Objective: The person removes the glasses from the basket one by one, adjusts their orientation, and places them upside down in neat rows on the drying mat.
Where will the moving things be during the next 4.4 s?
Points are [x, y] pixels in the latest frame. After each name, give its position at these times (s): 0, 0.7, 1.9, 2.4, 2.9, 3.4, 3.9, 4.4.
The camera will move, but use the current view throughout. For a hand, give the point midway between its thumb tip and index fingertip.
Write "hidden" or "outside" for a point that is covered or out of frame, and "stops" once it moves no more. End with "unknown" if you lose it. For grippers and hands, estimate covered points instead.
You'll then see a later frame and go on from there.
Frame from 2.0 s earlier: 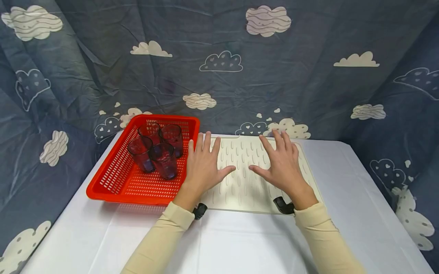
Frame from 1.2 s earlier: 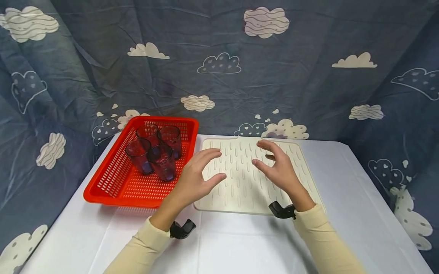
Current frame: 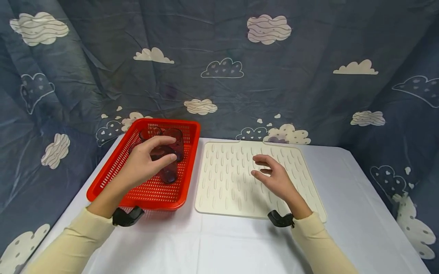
smoky blue drinking glass: [144, 158] [144, 158] [145, 159] [146, 159] [146, 159] [140, 158] [132, 147] [126, 127]
left hand: [183, 149] [151, 134] [154, 151] [155, 151] [155, 150] [149, 145] [140, 139] [135, 117]
right hand: [258, 164] [258, 164] [260, 169] [259, 170] [260, 173] stops

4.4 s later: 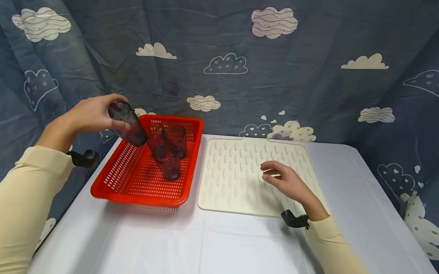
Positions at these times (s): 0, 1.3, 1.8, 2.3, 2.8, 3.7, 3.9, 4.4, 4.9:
smoky blue drinking glass: [128, 125] [180, 114] [200, 119] [219, 130] [232, 140] [253, 157] [254, 159] stops
left hand: [137, 114] [183, 104] [200, 109] [217, 119] [231, 131] [245, 148] [247, 151] stops
right hand: [267, 171] [268, 171] [272, 170] [272, 170] [275, 170] [281, 158] [279, 157] [272, 163] [273, 162]

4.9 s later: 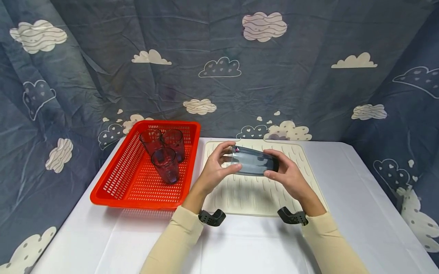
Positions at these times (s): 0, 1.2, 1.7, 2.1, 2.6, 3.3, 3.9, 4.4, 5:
smoky blue drinking glass: [251, 161] [257, 159] [266, 155] [277, 152] [284, 152] [288, 147] [292, 146] stops
left hand: [244, 154] [236, 153] [226, 150] [224, 152] [227, 155] [227, 161] [229, 163] [232, 166] [234, 170]
right hand: [268, 162] [273, 159] [281, 153] [290, 150] [294, 148] [298, 142] [300, 139] [302, 137] [302, 136]

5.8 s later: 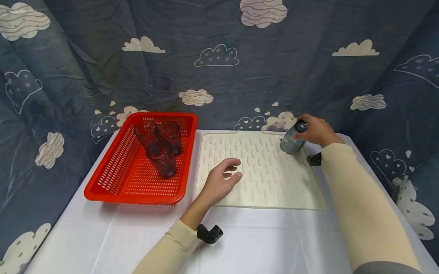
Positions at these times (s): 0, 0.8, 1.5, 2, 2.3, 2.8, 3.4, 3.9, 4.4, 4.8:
left hand: [246, 167] [255, 173] [255, 178] [254, 175] [251, 176] [244, 175] [238, 170] [231, 167] [228, 166] [204, 151]
right hand: [301, 128] [301, 126] [299, 126] [299, 122] [302, 117] [299, 130] [279, 152] [262, 157] [261, 156] [264, 153]

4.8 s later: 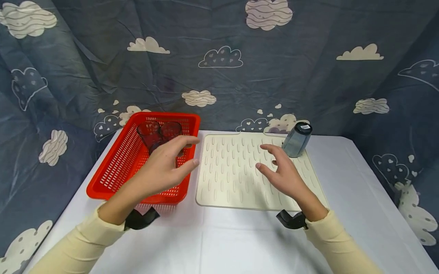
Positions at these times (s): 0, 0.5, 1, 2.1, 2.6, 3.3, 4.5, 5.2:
smoky blue drinking glass: [165, 159] [165, 159] [165, 159] [165, 160] [166, 160] [167, 160] [149, 138] [155, 125]
left hand: [206, 152] [172, 137] [170, 142] [175, 150] [177, 152] [179, 154] [155, 135] [152, 121]

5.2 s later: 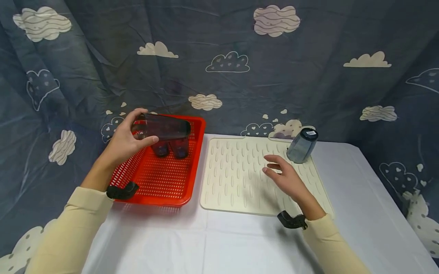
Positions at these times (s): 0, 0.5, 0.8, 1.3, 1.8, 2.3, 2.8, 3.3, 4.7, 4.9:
smoky blue drinking glass: [163, 127] [174, 129] [177, 130] [191, 133] [204, 134] [216, 138] [225, 143] [243, 149] [253, 162] [254, 163]
left hand: [160, 124] [171, 126] [173, 127] [184, 128] [198, 128] [209, 132] [217, 137] [234, 144] [247, 157] [247, 157]
right hand: [269, 162] [277, 159] [279, 157] [279, 157] [277, 156] [282, 154] [283, 153] [280, 151] [270, 163] [270, 163]

